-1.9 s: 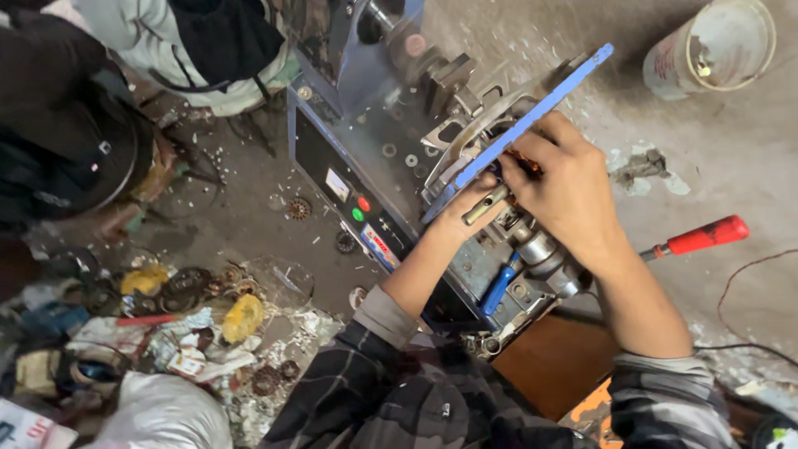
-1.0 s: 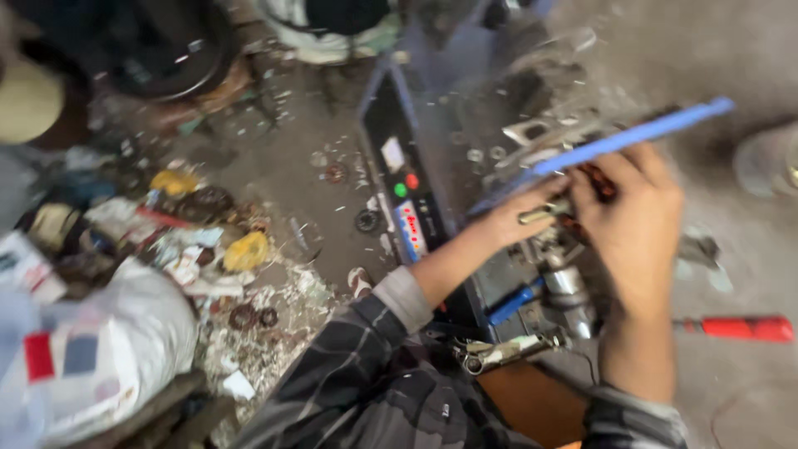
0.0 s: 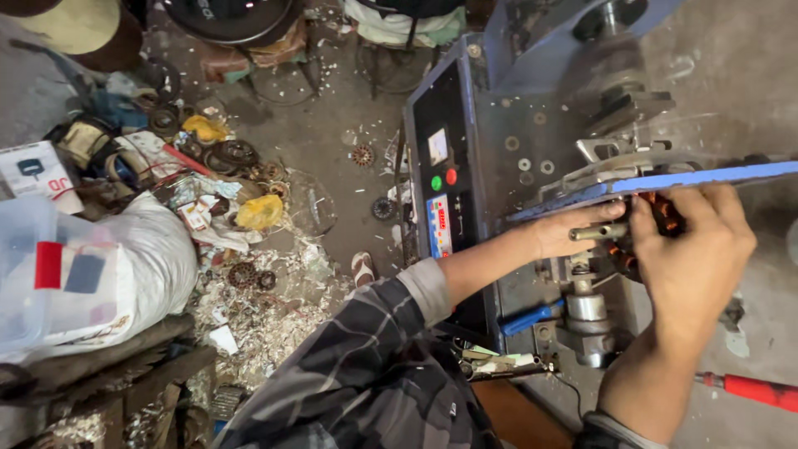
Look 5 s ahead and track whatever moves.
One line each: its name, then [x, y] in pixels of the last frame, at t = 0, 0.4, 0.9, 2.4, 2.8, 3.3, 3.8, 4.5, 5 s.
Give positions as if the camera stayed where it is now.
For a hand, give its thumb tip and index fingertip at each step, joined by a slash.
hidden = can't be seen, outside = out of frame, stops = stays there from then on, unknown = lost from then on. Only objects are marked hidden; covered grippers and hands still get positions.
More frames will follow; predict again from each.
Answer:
left hand: [623, 209]/[632, 199] [627, 198]/[637, 194] [631, 211]/[646, 205] [617, 207]/[627, 197] [609, 207]/[621, 195] [612, 208]/[625, 200] [457, 228]/[474, 227] [493, 97]/[500, 88] [609, 83]/[644, 87]
right hand: [642, 206]/[665, 191] [641, 209]/[658, 194] [649, 215]/[665, 193] [644, 207]/[660, 187] [641, 208]/[658, 188] [639, 204]/[659, 182] stops

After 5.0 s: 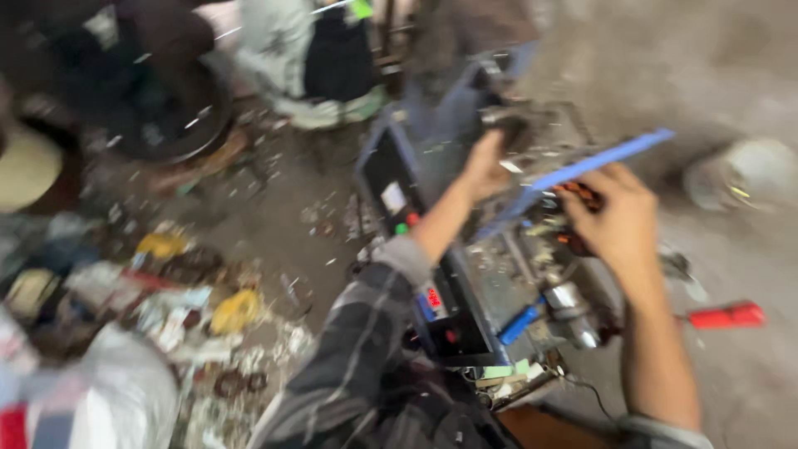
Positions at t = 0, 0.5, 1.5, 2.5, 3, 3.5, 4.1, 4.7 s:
round stator with copper coils and shaft: [575, 217] [584, 211] [583, 212] [566, 232] [573, 232] [589, 227] [595, 209] [595, 208]
left hand: [512, 112]/[539, 109] [500, 130]/[499, 113] [558, 218]/[548, 192] [555, 256]/[539, 208] [545, 238]/[536, 202] [548, 202]/[565, 193] [554, 191]/[566, 183] [558, 189]/[573, 180]
right hand: [565, 194]/[570, 172] [577, 193]/[588, 175] [571, 193]/[579, 173] [564, 230]/[592, 198] [574, 220]/[577, 211] [587, 210]/[593, 198] [584, 189]/[591, 179] [587, 186]/[591, 176]

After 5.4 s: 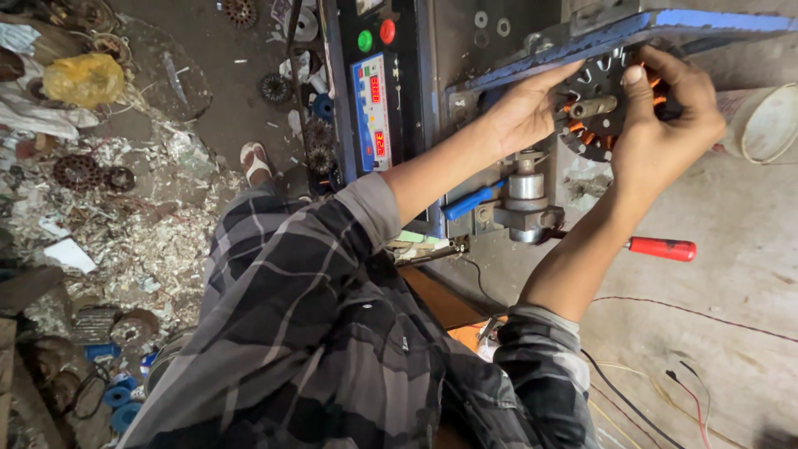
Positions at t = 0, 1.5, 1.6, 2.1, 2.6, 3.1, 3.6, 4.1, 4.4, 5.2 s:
left hand: [573, 64]/[589, 58] [368, 56]/[362, 40] [362, 49]/[362, 41] [480, 113]/[499, 117] [574, 76]/[583, 67] [582, 81]/[596, 72] [582, 69]/[594, 64] [581, 85]/[586, 75] [587, 85]/[602, 84] [581, 88]/[592, 86]

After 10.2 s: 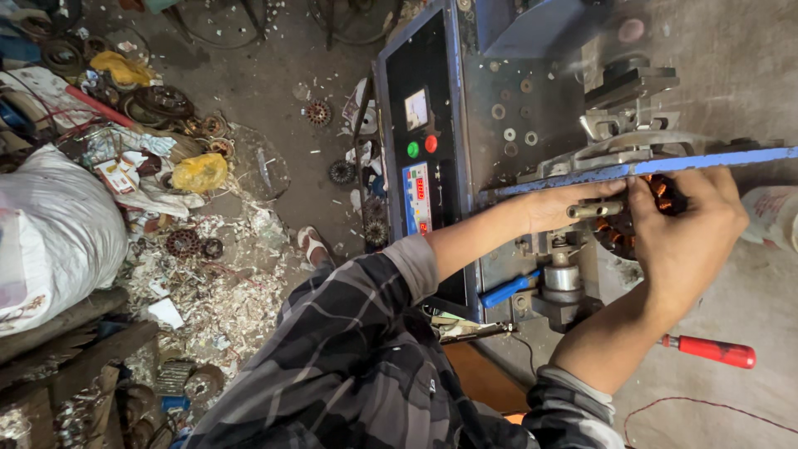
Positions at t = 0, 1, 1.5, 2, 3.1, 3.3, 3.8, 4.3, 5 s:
left hand: [615, 187]/[629, 186] [611, 187]/[623, 177] [609, 186]/[619, 175] [615, 189]/[628, 184] [608, 191]/[619, 187] [609, 189]/[623, 190] [612, 187]/[625, 186] [524, 243]/[541, 246] unknown

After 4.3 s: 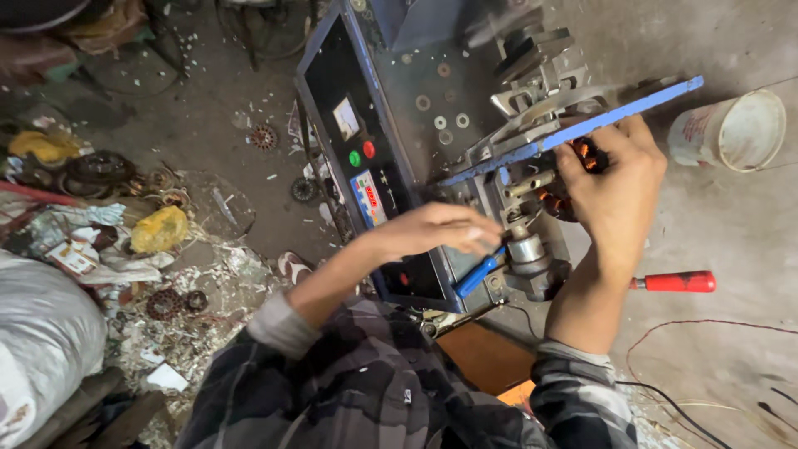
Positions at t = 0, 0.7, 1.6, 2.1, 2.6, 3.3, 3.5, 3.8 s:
round stator with copper coils and shaft: [570, 178] [568, 177] [571, 178] [561, 174] [559, 175] [550, 189] [547, 195] [550, 189]
right hand: [561, 150]/[575, 125] [561, 149]/[576, 116] [559, 146]/[572, 119] [560, 147]/[574, 120] [565, 151]/[583, 125] [559, 183]/[593, 146] [551, 182]/[562, 164] [554, 177]/[560, 166]

